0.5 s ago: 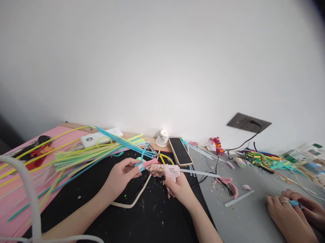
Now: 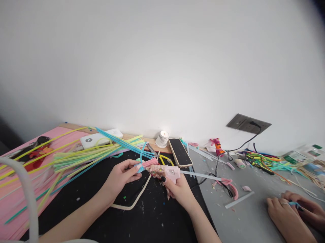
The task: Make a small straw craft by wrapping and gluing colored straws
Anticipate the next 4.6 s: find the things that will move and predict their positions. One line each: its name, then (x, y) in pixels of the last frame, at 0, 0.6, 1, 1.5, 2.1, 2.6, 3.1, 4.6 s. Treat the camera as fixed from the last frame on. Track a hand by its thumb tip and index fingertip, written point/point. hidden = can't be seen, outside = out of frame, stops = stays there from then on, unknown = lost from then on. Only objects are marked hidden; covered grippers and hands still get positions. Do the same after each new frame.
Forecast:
pink and blue straw craft: (145, 165) (145, 164) (145, 164) (142, 158) (136, 152) (142, 158) (148, 172) (147, 164)
pink hot glue gun: (169, 173) (169, 173) (169, 174) (179, 167) (202, 159) (202, 170) (204, 174) (204, 174)
left hand: (141, 166)/(141, 165) (141, 164)/(142, 164) (140, 164)/(141, 164) (136, 160)/(136, 160) (131, 156)/(130, 153) (136, 161)/(136, 159) (142, 178)/(148, 174) (139, 165)/(141, 163)
right hand: (162, 178)/(159, 174) (162, 178)/(159, 175) (162, 177)/(158, 172) (172, 169)/(169, 169) (198, 164)/(202, 160) (206, 175)/(209, 165) (161, 165)/(162, 171) (152, 173)/(151, 182)

